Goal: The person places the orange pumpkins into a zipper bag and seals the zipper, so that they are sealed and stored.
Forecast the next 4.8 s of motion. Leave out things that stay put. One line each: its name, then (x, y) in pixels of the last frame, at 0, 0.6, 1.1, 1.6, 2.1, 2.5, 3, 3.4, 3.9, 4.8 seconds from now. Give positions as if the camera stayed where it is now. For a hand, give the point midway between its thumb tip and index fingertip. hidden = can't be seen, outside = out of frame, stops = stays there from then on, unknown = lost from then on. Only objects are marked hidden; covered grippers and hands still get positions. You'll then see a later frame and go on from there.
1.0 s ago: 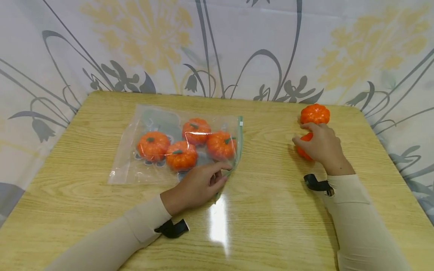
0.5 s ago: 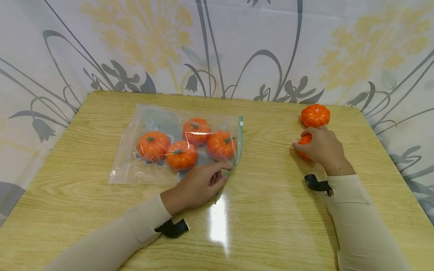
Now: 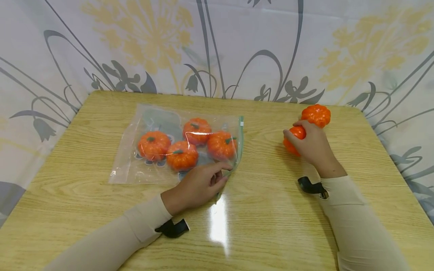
small orange pumpkin: (296, 141) (289, 141) (278, 143) (269, 147) (263, 150) (260, 152) (258, 154) (257, 156) (255, 156) (249, 162)
right hand: (290, 127) (287, 126) (276, 130) (269, 138) (263, 147) (262, 150) (258, 152) (257, 155) (255, 156) (250, 160)

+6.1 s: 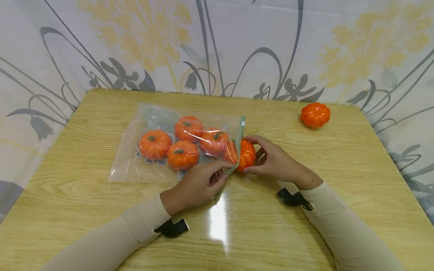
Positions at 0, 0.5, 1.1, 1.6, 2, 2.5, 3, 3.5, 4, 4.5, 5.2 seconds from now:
small orange pumpkin: (240, 154) (238, 153) (236, 152) (234, 151) (233, 152) (231, 151) (227, 148) (223, 145) stops
right hand: (244, 154) (245, 152) (245, 153) (247, 152) (246, 155) (247, 156) (244, 155) (242, 154) (244, 152) (253, 145) (281, 128)

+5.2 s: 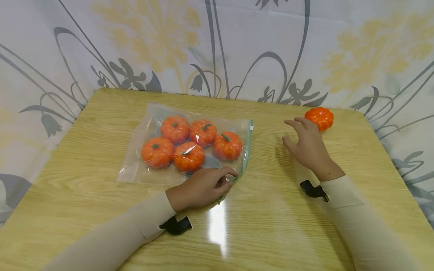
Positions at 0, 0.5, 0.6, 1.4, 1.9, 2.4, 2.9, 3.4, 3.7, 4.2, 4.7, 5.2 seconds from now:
small orange pumpkin: (319, 119) (319, 119) (318, 120) (317, 120) (317, 120) (319, 120) (318, 119) (309, 122) (304, 124) (297, 127) (286, 131) (278, 137)
right hand: (286, 131) (302, 125) (303, 123) (309, 119) (309, 118) (313, 119) (314, 118) (306, 118) (301, 120) (295, 125) (286, 131) (281, 137)

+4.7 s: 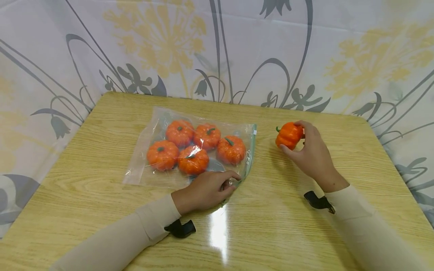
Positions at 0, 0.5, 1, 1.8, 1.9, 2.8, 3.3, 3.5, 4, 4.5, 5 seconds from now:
small orange pumpkin: (290, 135) (282, 141) (277, 146) (268, 150) (267, 150) (262, 154) (263, 159) (264, 161) (257, 166) (254, 169) (251, 170)
left hand: (240, 183) (240, 183) (240, 182) (238, 182) (238, 182) (238, 179) (236, 174) (235, 174) (235, 173) stops
right hand: (289, 135) (285, 141) (278, 143) (273, 149) (272, 149) (270, 156) (270, 159) (271, 162) (267, 167) (262, 170) (260, 171)

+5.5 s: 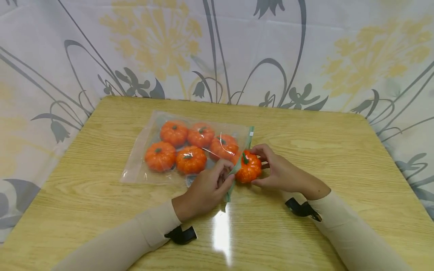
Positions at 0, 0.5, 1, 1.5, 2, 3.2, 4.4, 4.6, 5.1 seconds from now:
small orange pumpkin: (246, 167) (244, 167) (242, 166) (242, 167) (241, 166) (234, 167) (228, 164) (227, 164) (224, 165)

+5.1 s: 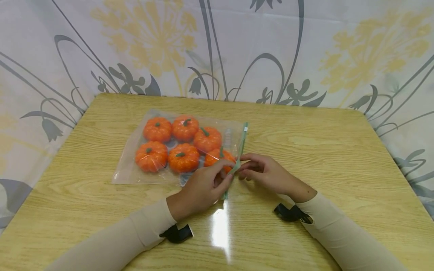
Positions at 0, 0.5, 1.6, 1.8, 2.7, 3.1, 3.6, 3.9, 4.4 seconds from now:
left hand: (236, 172) (234, 170) (234, 173) (233, 173) (230, 147) (237, 117) (243, 120) (242, 122) (241, 124)
right hand: (241, 167) (240, 171) (254, 139) (250, 134) (243, 134) stops

